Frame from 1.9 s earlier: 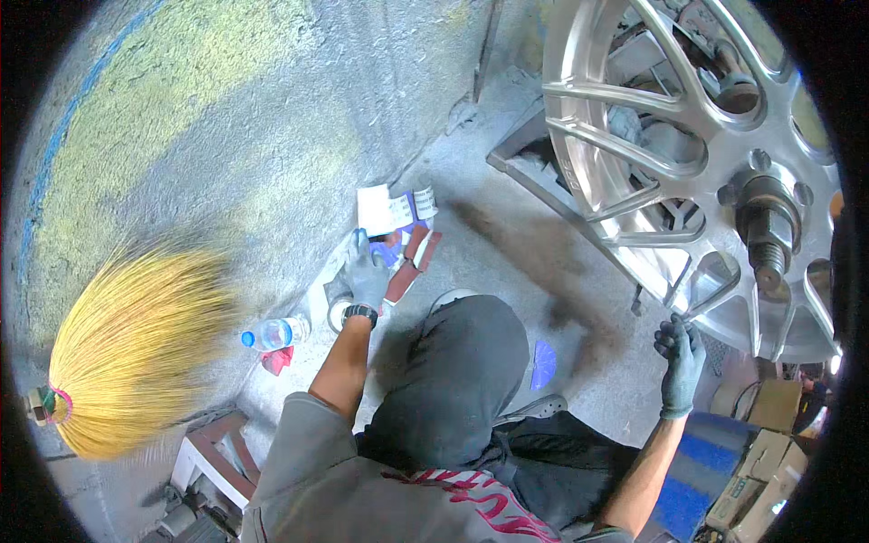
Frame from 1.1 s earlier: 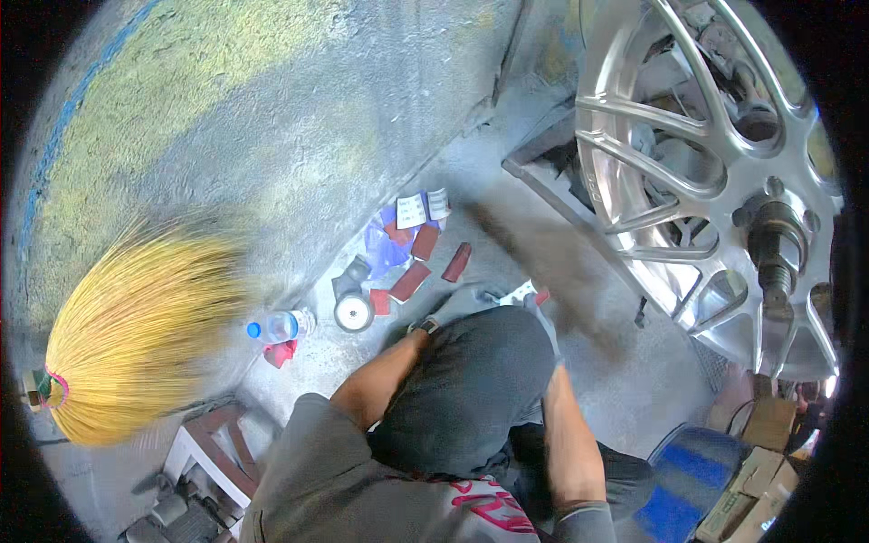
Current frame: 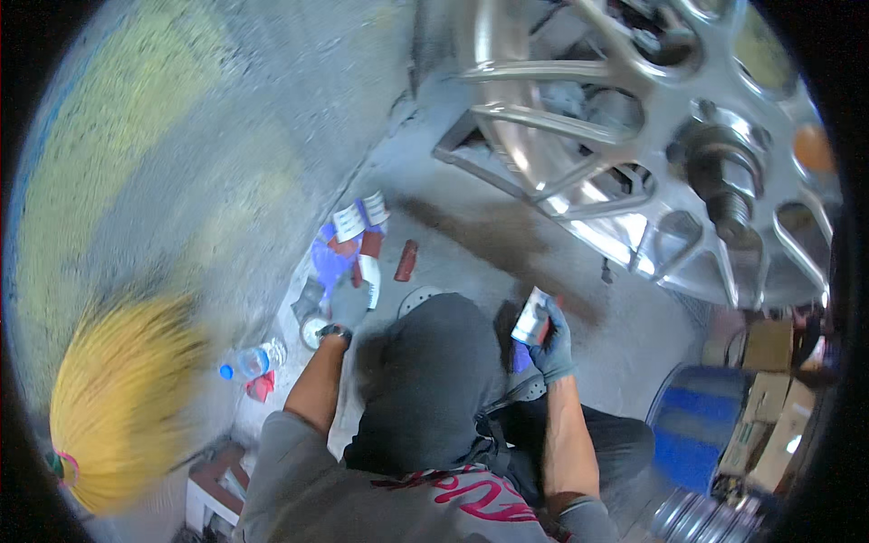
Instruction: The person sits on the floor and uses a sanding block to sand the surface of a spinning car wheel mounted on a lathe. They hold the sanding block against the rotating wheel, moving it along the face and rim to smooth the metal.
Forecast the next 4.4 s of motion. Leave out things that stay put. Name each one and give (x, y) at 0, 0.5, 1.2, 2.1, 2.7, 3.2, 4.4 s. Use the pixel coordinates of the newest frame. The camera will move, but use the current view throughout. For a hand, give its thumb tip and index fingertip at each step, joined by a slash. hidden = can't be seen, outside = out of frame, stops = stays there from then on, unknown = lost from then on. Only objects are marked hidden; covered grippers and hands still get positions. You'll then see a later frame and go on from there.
red sandpaper sheet with white printed back: (534, 316) (592, 314) (645, 359) (634, 388) (627, 339) (610, 332) (626, 326)
second red sandpaper sheet with white printed back: (369, 276) (570, 334) (679, 423) (689, 427) (684, 374) (661, 358) hidden
left hand: (363, 283)/(353, 277) (490, 310)/(508, 278) (612, 372)/(619, 338) (633, 354)/(640, 309) (636, 330)/(635, 289) (605, 299)/(615, 279) (622, 325)/(628, 305)
right hand: (550, 304)/(542, 298) (595, 317)/(591, 283) (646, 382)/(643, 326) (654, 385)/(632, 357) (633, 365)/(636, 345) (599, 383)/(638, 346) (599, 358)/(640, 334)

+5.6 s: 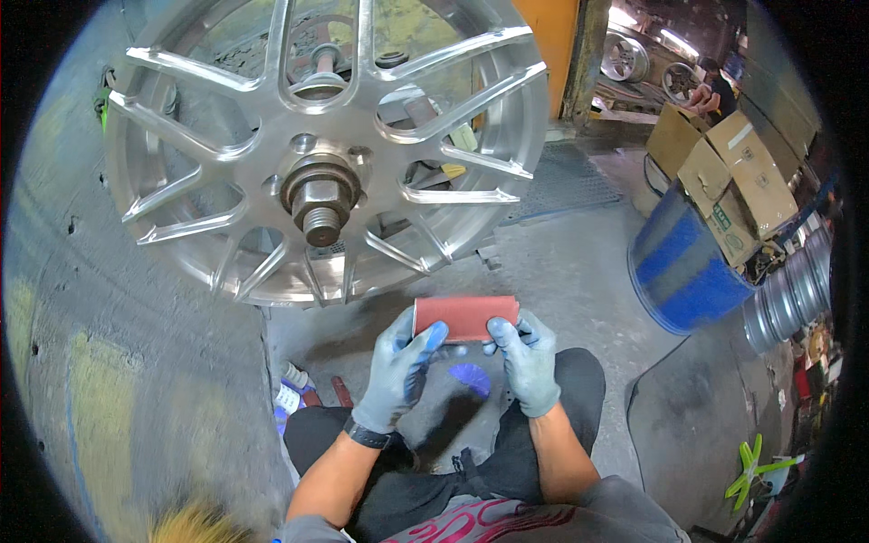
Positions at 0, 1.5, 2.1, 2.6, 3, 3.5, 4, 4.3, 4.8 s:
red sandpaper sheet with white printed back: (466, 318) (475, 353) (429, 324) (415, 338) (388, 355) (394, 349) (455, 324) (495, 303) (480, 296)
left hand: (436, 327)/(446, 304) (474, 361)/(476, 340) (420, 333)/(422, 317) (409, 347)/(411, 340) (382, 363)/(384, 361) (391, 357)/(391, 349) (448, 330)/(451, 317) (487, 315)/(489, 297) (469, 304)/(449, 273)
right hand: (494, 321)/(487, 320) (484, 345)/(477, 328) (523, 160)/(517, 156) (476, 136)/(472, 136) (472, 141)/(471, 142) (481, 162)/(484, 164) (527, 297)/(515, 294) (491, 296)/(483, 290) (490, 278)/(484, 272)

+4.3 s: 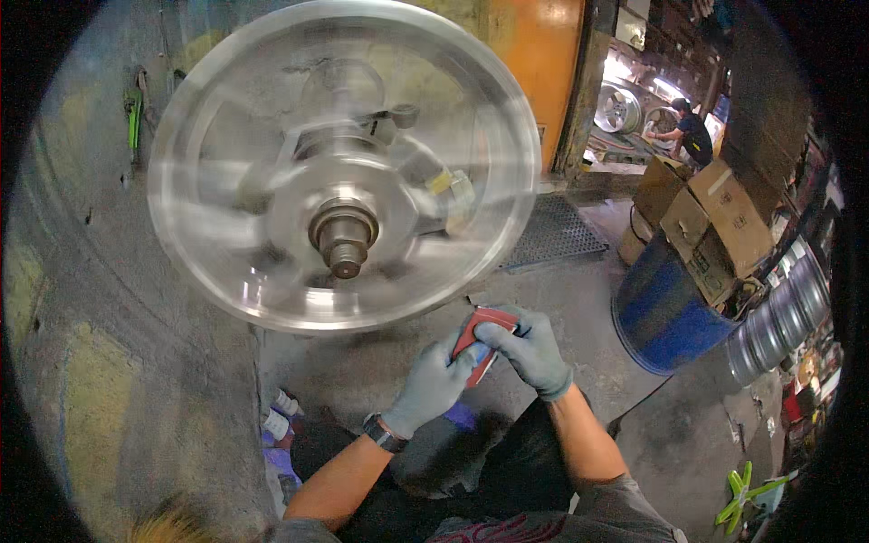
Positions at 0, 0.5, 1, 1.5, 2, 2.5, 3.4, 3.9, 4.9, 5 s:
red sandpaper sheet with white printed back: (485, 339) (472, 333) (470, 332) (477, 334) (490, 316) (507, 300) (478, 304) (501, 302) (515, 283) (514, 283)
left hand: (478, 349)/(480, 334) (462, 339)/(445, 312) (472, 354)/(451, 314) (463, 334)/(464, 332) (468, 323)/(472, 320) (476, 309)/(494, 304) (441, 306)/(457, 296) (476, 305)/(492, 299) (493, 287)/(508, 279) (493, 287)/(510, 280)
right hand: (482, 332)/(474, 328) (481, 317)/(475, 312) (469, 325)/(466, 317) (486, 308)/(476, 301) (504, 294)/(499, 287) (511, 287)/(510, 283) (485, 295)/(480, 287) (513, 289)/(511, 280) (523, 266)/(527, 260) (524, 266)/(529, 259)

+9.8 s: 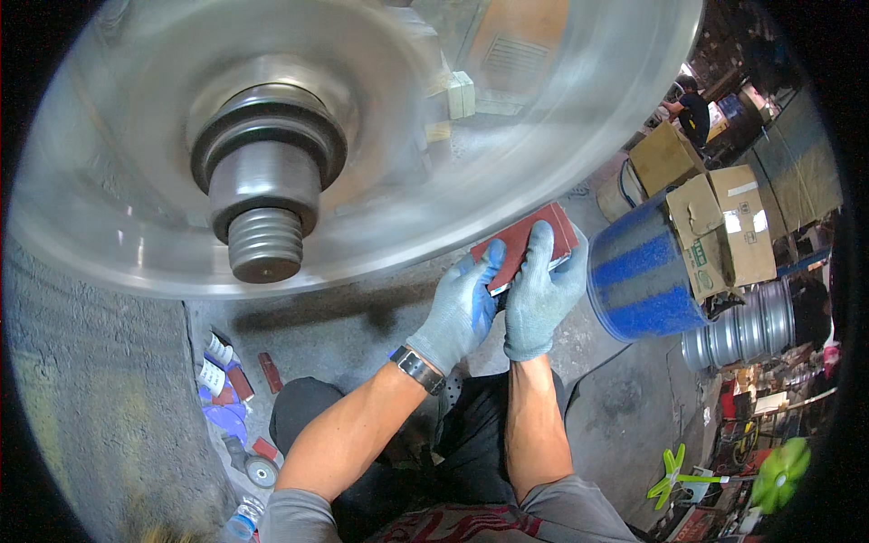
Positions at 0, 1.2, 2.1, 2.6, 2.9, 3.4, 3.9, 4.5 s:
red sandpaper sheet with white printed back: (523, 244) (522, 243) (515, 243) (518, 244) (520, 244) (520, 244) (514, 242) (503, 238)
right hand: (543, 228)/(547, 221) (541, 228)/(545, 219) (535, 227)/(539, 219) (537, 229)/(541, 219) (540, 228)/(543, 218) (540, 228)/(542, 220) (536, 227)/(537, 218) (522, 228)/(528, 217)

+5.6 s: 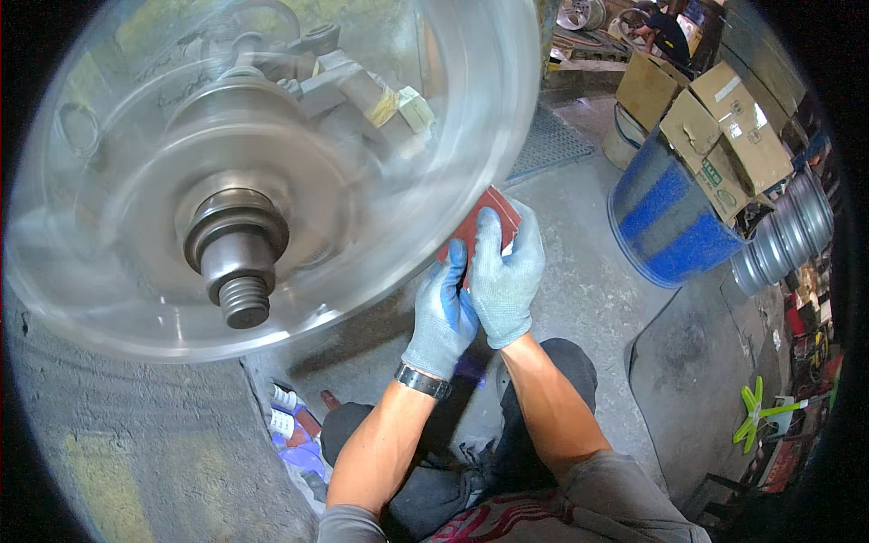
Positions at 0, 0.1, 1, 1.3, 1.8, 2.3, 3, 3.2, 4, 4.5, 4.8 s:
left hand: (453, 250)/(472, 240) (451, 250)/(470, 238) (478, 254)/(481, 232) (471, 245)/(482, 228) (464, 244)/(477, 227) (468, 250)/(475, 230) (461, 249)/(469, 227) (464, 254)/(469, 232) (450, 249)/(461, 228) unknown
right hand: (487, 216)/(491, 204) (487, 216)/(492, 203) (503, 211)/(505, 200) (506, 211)/(508, 199) (501, 211)/(505, 200) (494, 214)/(499, 202) (490, 214)/(495, 202) (488, 214)/(491, 202) stops

